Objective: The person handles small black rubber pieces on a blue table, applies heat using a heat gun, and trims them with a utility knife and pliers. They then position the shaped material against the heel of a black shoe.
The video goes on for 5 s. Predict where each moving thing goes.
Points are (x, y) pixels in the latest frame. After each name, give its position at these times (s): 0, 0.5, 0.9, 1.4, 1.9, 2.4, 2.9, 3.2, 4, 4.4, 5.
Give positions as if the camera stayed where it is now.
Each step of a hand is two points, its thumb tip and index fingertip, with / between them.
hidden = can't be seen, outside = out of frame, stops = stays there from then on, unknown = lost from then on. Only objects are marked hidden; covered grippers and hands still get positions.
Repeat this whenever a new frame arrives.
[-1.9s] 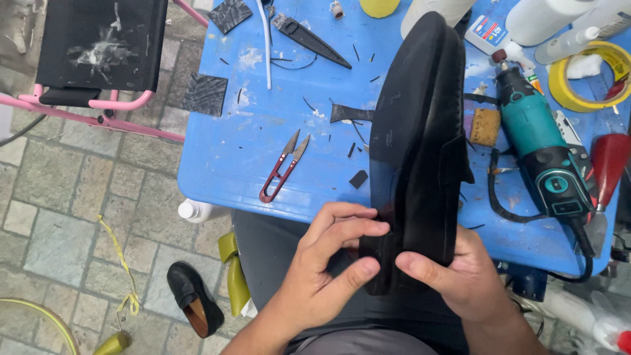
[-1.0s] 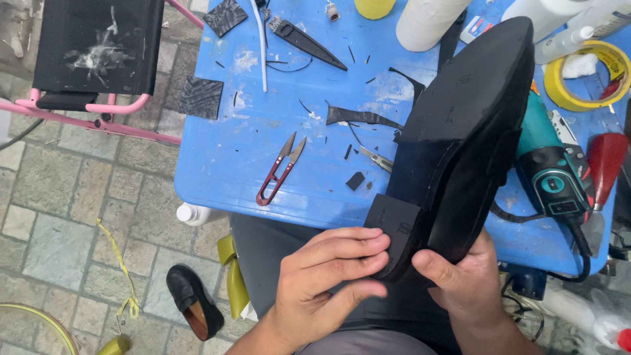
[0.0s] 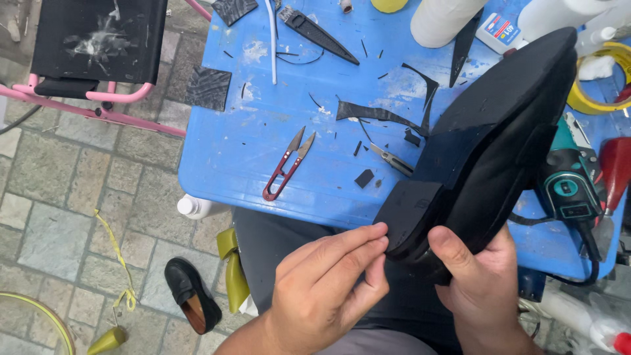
black leather loafer: (478, 158) (469, 162) (471, 162) (469, 165) (465, 166) (282, 225) (100, 277) (163, 269) (193, 259) stops
textured black rubber square: (208, 88) (208, 88) (208, 88) (208, 88) (208, 88) (208, 88) (208, 88) (208, 88) (208, 88) (208, 88) (197, 94)
small black rubber scrap: (364, 177) (364, 177) (364, 177) (364, 177) (364, 177) (364, 177) (364, 177) (364, 177) (363, 184) (377, 159) (401, 117)
left hand: (382, 255)/(379, 240) (387, 262)/(382, 245) (385, 257)/(379, 243) (386, 255)/(381, 243) (386, 254)/(382, 246) (354, 352)/(349, 292) (146, 284)/(135, 272) (181, 266)/(176, 258) (173, 257)/(169, 258) (90, 171)/(93, 161) (201, 93)/(181, 68)
right hand: (438, 233)/(446, 198) (439, 233)/(444, 195) (437, 234)/(444, 194) (438, 230)/(443, 194) (439, 233)/(442, 197) (317, 310)/(322, 260) (303, 280)/(298, 267) (338, 254)/(339, 245) (358, 193)/(362, 180) (366, 183)/(357, 176) (382, 119)/(379, 105)

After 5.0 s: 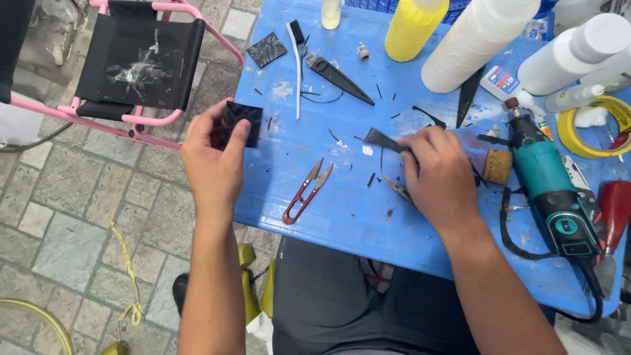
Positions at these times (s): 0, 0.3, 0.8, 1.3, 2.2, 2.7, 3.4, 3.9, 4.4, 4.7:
textured black rubber square: (241, 124) (360, 203) (391, 206) (392, 208) (373, 203) stops
textured black rubber rectangle: (266, 49) (266, 49) (266, 49) (266, 49) (266, 49) (266, 49) (266, 49) (270, 40) (267, 74) (383, 201)
red thread snips: (307, 191) (307, 191) (307, 191) (307, 191) (308, 186) (337, 99) (346, 100) stops
red and black utility knife: (397, 188) (397, 188) (397, 188) (397, 188) (397, 188) (428, 201) (466, 169) (462, 169) (465, 170) (484, 184)
small black rubber scrap: (419, 149) (432, 129) stops
long curved rubber offcut: (392, 144) (413, 148) stops
left hand: (246, 123)/(230, 102) (358, 204)/(355, 185) (383, 217)/(377, 191) (385, 209)/(385, 202) (317, 199)/(303, 176) (341, 111)/(329, 92) (417, 153)/(416, 144) (280, 51)/(258, 3) (281, 84)/(269, 53) (389, 211)/(383, 188)
right hand: (401, 152)/(399, 139) (386, 223)/(382, 201) (405, 217)/(402, 201) (406, 219)/(401, 205) (375, 222)/(383, 195) (438, 217)/(444, 204) (468, 196)/(471, 185) (461, 197)/(463, 188) (466, 197)/(470, 187) (451, 232)/(447, 213)

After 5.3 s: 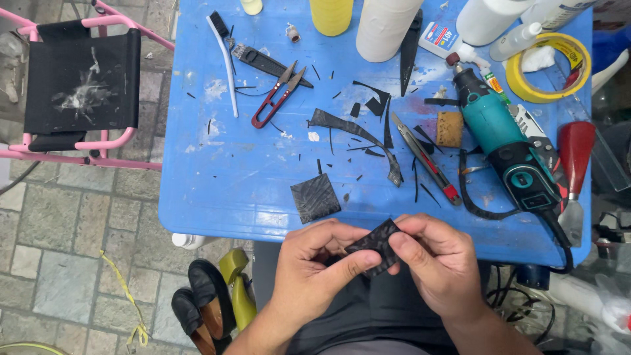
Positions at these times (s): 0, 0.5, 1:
left hand: (374, 257)/(370, 239) (366, 251)/(369, 237) (365, 257)/(368, 222)

